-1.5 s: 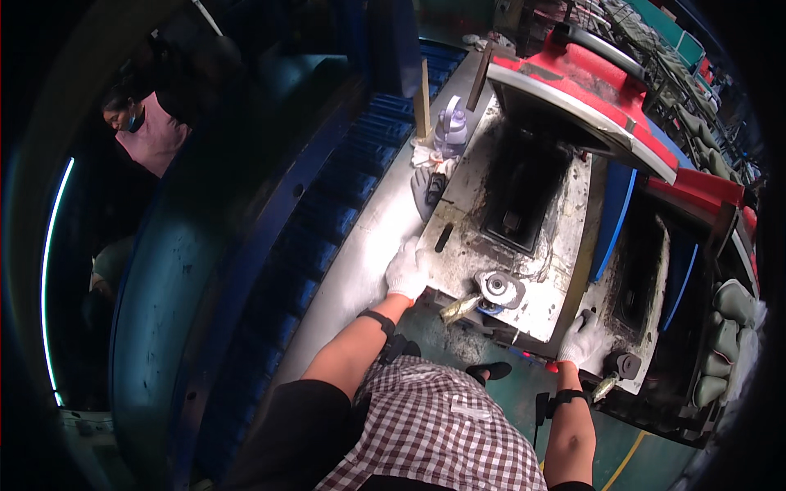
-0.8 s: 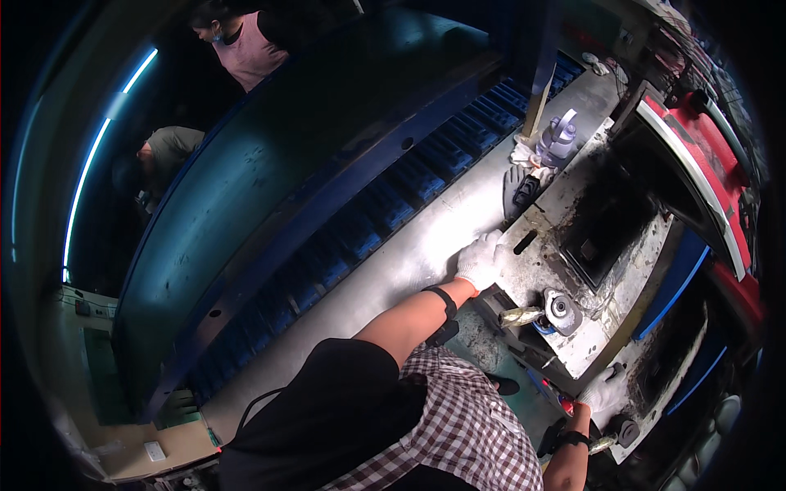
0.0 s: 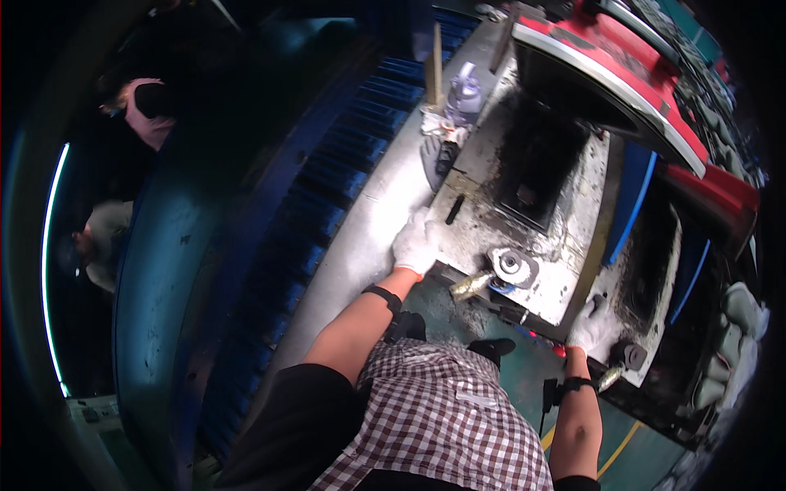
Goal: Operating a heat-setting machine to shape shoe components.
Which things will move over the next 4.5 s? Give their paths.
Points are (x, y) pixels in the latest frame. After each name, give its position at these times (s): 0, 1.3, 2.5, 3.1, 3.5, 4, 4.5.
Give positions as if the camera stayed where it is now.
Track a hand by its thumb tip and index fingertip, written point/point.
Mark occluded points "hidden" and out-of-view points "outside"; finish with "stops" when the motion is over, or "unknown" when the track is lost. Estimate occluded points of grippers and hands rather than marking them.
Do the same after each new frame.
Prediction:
black shoe: hidden hidden hidden hidden hidden (238, 316) (376, 235)
left hand: (431, 222)/(424, 210) (437, 237)/(446, 224) (429, 233)/(438, 218) (371, 249)/(357, 241) (242, 301)/(236, 321) (233, 304)/(241, 303) (351, 290)/(363, 265)
right hand: (593, 303)/(597, 298) (578, 306)/(593, 298) (573, 301)/(584, 298) (589, 295)/(600, 291) (596, 306)/(609, 302) (597, 303)/(608, 300) (467, 287)/(486, 240)

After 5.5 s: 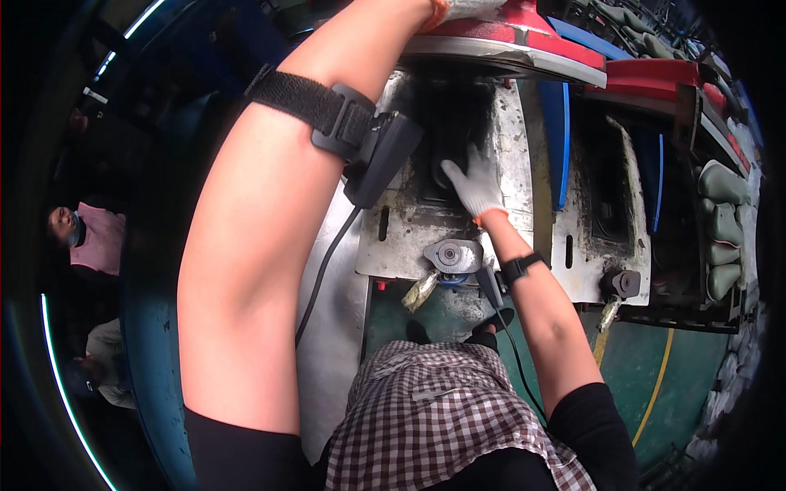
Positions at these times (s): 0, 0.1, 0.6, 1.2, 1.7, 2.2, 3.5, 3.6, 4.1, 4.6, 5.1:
red hinged machine lid: (504, 39) (468, 52) (449, 134) stops
rotary latch with gold-wrapped handle: (437, 273) (437, 273) (437, 273) (470, 270) stops
left hand: outside (507, 14)/(487, 7) (483, 223)/(468, 213) (476, 227)/(462, 215) (488, 226)/(467, 214) (491, 221)/(470, 211) (491, 218)/(476, 211) (490, 215)/(474, 211) (486, 208)/(472, 210) (489, 219)/(475, 211) (490, 218)/(475, 211)
right hand: (451, 167)/(476, 145) (482, 199)/(493, 184) (431, 304)/(418, 296) (503, 278)/(501, 270) (561, 260)/(564, 252) stops

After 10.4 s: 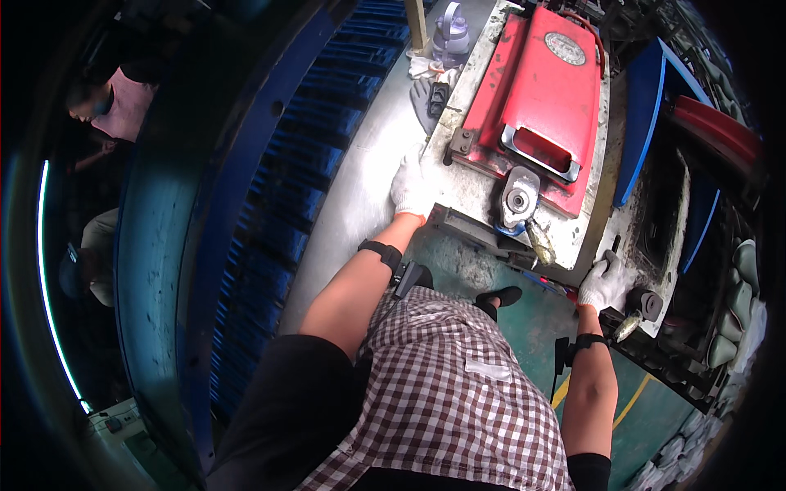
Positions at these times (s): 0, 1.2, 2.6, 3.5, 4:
left hand: (428, 162)/(418, 149) (423, 165)/(418, 160) (423, 166)/(417, 160) (416, 172)/(412, 168) (257, 246)/(250, 264)

